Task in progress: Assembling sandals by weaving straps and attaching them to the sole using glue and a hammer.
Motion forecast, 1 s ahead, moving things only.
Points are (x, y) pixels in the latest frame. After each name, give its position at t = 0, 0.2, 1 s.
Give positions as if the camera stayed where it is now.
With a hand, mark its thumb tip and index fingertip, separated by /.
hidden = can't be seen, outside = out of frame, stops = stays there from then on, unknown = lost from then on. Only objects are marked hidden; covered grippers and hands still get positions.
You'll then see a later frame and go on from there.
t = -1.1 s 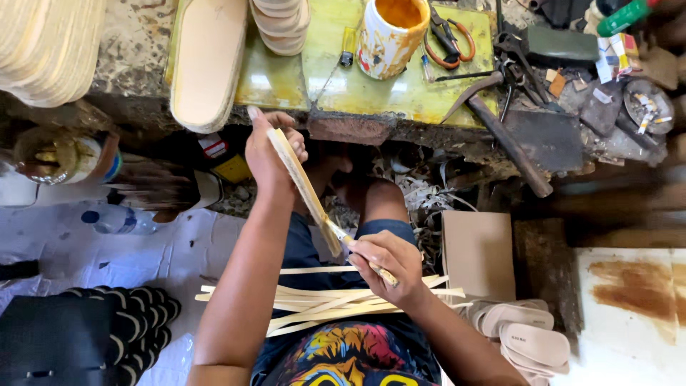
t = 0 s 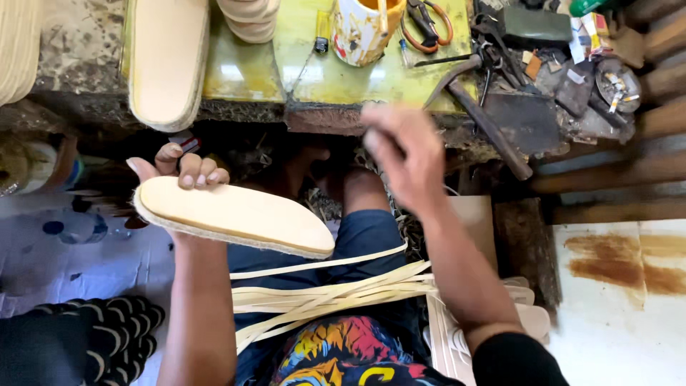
cream sandal sole: (236, 217) (269, 206) (117, 253)
left hand: (137, 166)/(175, 151) (180, 153)/(219, 138) (119, 281)/(122, 237)
right hand: (376, 134)/(363, 108) (326, 262)/(326, 212) (389, 216)/(384, 207)

